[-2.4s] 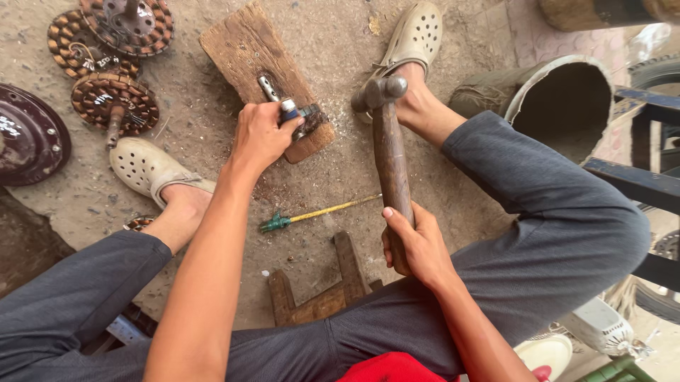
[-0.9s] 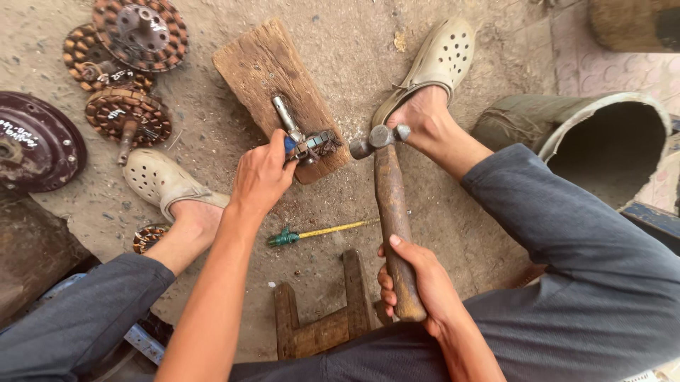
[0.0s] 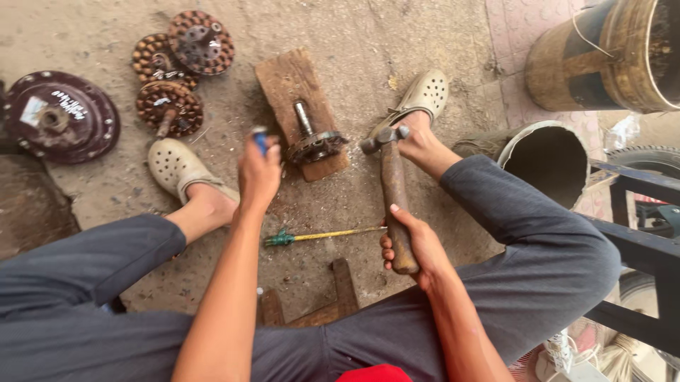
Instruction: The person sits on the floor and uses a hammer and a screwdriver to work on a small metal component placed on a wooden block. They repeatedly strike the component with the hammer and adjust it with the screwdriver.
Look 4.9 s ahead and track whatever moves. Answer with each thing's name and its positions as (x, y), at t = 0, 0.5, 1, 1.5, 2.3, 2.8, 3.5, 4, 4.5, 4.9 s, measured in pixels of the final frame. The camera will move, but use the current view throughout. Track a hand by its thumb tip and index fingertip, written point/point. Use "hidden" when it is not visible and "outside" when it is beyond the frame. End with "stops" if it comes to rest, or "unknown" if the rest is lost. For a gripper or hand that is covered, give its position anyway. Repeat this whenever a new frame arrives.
ball-peen hammer with wooden handle: (394, 191) (383, 229) (393, 266) (377, 250) (408, 203) (392, 201) (396, 195) (403, 200) (409, 206) (416, 206)
flat chisel blade with blue handle: (260, 142) (254, 225) (253, 278) (276, 239) (292, 141) (308, 135) (295, 142) (284, 147) (275, 147) (270, 142)
worn wooden block: (301, 112) (301, 112) (301, 112) (301, 112) (301, 112) (301, 112) (303, 122) (294, 124) stops
left hand: (271, 146)/(266, 135) (257, 201)/(250, 200) (250, 259)/(249, 256) (301, 242)/(290, 249) (297, 156)/(288, 143) (308, 151)/(299, 140) (316, 169)/(293, 148) (306, 160)/(289, 142) (270, 132)/(275, 131) (276, 138)/(270, 133)
right hand: (394, 207)/(383, 224) (376, 249)/(373, 262) (381, 291)/(381, 291) (370, 271)/(369, 276) (396, 224)/(395, 229) (382, 226)/(382, 231) (385, 221)/(384, 226) (393, 222)/(387, 223) (402, 223)/(396, 224) (409, 220)/(402, 223)

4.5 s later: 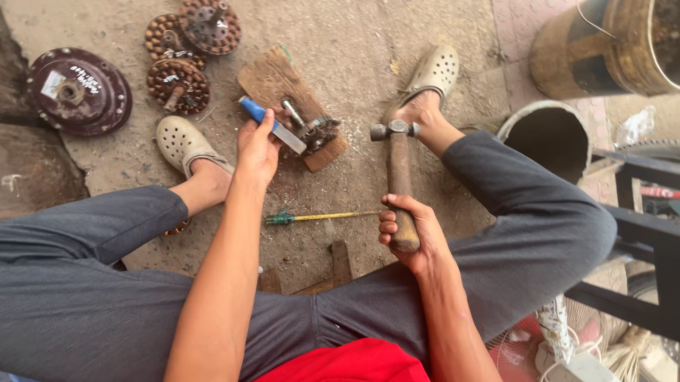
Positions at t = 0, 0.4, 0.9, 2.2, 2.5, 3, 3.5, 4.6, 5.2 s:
ball-peen hammer with wooden handle: (399, 180) (407, 181) (403, 180) (396, 172) (387, 171) (356, 167) (342, 161) (343, 162) (397, 165)
flat chisel blade with blue handle: (272, 124) (267, 119) (286, 120) (296, 122) (304, 121) (313, 127) hidden hidden (327, 130)
left hand: (267, 109)/(273, 109) (273, 116)/(268, 111) (298, 125)/(294, 116) (310, 128)/(315, 121) (315, 128)/(321, 121) (319, 133)/(326, 126) (330, 136)/(324, 142) (330, 141)/(333, 138) (330, 137)/(336, 127)
right hand: (392, 196)/(386, 199) (399, 194)/(393, 198) (397, 195)/(390, 198) (382, 204)/(385, 202) (375, 208)/(378, 205) (353, 220)/(357, 198) (351, 225)/(359, 201) (362, 210)/(385, 201) (400, 219)/(414, 220)

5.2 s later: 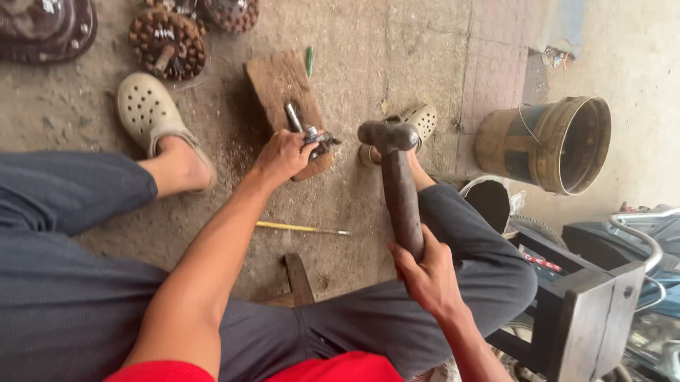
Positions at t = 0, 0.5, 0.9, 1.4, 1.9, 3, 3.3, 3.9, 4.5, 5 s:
ball-peen hammer with wooden handle: (399, 196) (375, 202) (350, 185) (369, 213) (389, 225) (390, 229) (386, 230) (358, 180) (466, 152) (483, 189)
flat chisel blade with blue handle: (311, 138) (311, 131) (313, 143) (315, 159) (297, 132) (302, 131) (298, 127) (314, 142) (329, 155) (328, 148)
left hand: (313, 146)/(320, 138) (314, 139)/(319, 133) (307, 144)/(312, 140) (313, 146)/(320, 137) (308, 142)/(314, 139) (309, 138)/(313, 137) (310, 138)/(301, 143) (311, 154)/(312, 148) (327, 155)/(318, 153) (323, 157)/(317, 153)
right hand: (395, 246)/(403, 249) (373, 247)/(383, 250) (365, 228)/(379, 210) (371, 248)/(380, 236) (385, 263)/(388, 266) (384, 262)/(385, 268) (382, 264)/(382, 266) (370, 221)/(384, 206) (440, 233)/(444, 243) (419, 242)/(421, 227)

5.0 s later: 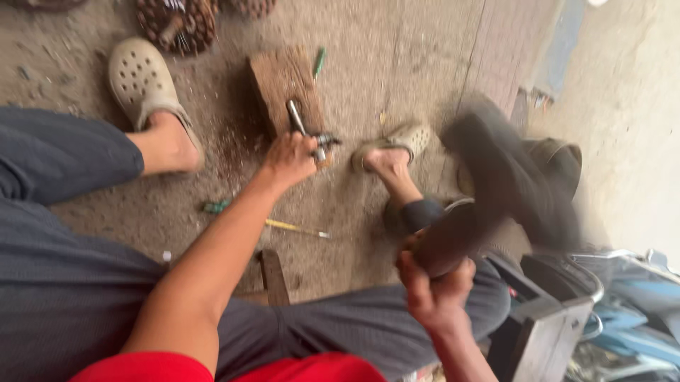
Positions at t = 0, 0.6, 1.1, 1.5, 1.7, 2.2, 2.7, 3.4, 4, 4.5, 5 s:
ball-peen hammer with wooden handle: (473, 218) (328, 216) (375, 213) (458, 252) (344, 226) (484, 265) (437, 183) (486, 191) (419, 229) (435, 286) (437, 274)
flat chisel blade with blue handle: (319, 155) (316, 158) (314, 161) (314, 154) (313, 157) (312, 163) (308, 163) (304, 160) (295, 154) (278, 124) (263, 103)
left hand: (313, 163)/(306, 158) (310, 154)/(310, 148) (315, 157)/(307, 155) (303, 150)/(306, 144) (306, 163)/(316, 142) (305, 160)/(308, 154) (313, 156)/(311, 144) (303, 148)/(306, 145) (302, 145)/(307, 140) (291, 141)/(272, 113) (278, 109)/(260, 102)
right hand: (407, 261)/(410, 246) (353, 261)/(365, 247) (358, 272)/(367, 268) (383, 271)/(384, 262) (350, 259)/(363, 247) (391, 264)/(397, 247) (419, 248)/(429, 245) (440, 265)/(445, 258) (400, 259)/(398, 262) (421, 311)/(411, 311) (427, 298)/(414, 301)

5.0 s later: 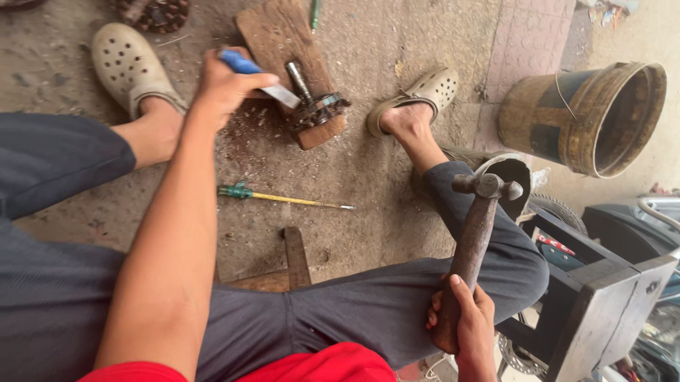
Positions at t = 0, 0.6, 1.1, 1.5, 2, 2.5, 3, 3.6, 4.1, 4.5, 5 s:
ball-peen hammer with wooden handle: (469, 253) (464, 254) (361, 162) (370, 191) (351, 193) (411, 252) (416, 245) (411, 239) (350, 188) (368, 172) (322, 154)
flat chisel blade with blue handle: (258, 76) (293, 102) (310, 131) (322, 153) (308, 120) (294, 88) (274, 61) (290, 111) (289, 110) (288, 109) (299, 130)
left hand: (275, 81)/(255, 75) (311, 104)/(300, 101) (317, 121)/(308, 92) (323, 122)/(316, 101) (319, 118)/(314, 97) (309, 102)/(308, 106) (287, 72)/(287, 68) (305, 112)/(297, 114) (310, 123)/(301, 100) (301, 112)/(298, 124) (288, 139)/(283, 142)
right hand: (456, 280)/(443, 282) (449, 281)/(439, 283) (381, 223)/(396, 200) (369, 230)/(382, 216) (353, 238)/(372, 236) (398, 282)/(397, 292) (403, 279)/(400, 290) (398, 272)/(396, 285) (360, 248)/(376, 219) (360, 206)/(365, 209) (348, 163)/(355, 144)

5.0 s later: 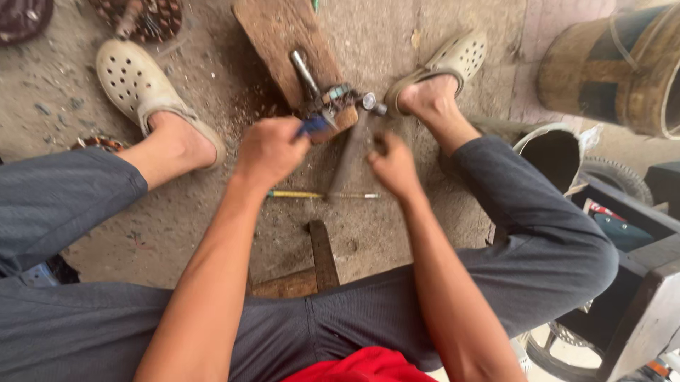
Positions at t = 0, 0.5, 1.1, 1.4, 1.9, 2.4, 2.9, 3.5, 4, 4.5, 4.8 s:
flat chisel blade with blue handle: (312, 125) (382, 138) (374, 146) (364, 136) (339, 115) (356, 122) (344, 118) (318, 121) (323, 164) (323, 152) (320, 147)
dark motor stator with steel shaft: (330, 102) (330, 102) (310, 108) (319, 107) (319, 103) (319, 103) (324, 103) (320, 101) (319, 103) (328, 108) (333, 103)
left hand: (302, 137)/(297, 141) (315, 130)/(292, 93) (297, 115)/(295, 114) (292, 117)/(299, 111) (292, 115)/(301, 108) (295, 113)/(300, 86) (294, 110)/(302, 94) (295, 111)/(299, 98) (298, 111)/(305, 98) (303, 119)/(306, 96) (300, 113)/(306, 97)
right hand: (370, 152)/(376, 130) (378, 145)/(375, 128) (381, 159)/(379, 142) (373, 150)/(371, 132) (356, 121)/(344, 111) (357, 125)/(351, 110) (347, 125)/(347, 120) (332, 124)/(336, 138) (330, 170)/(319, 176) (328, 161)/(316, 166) (327, 155)/(313, 161)

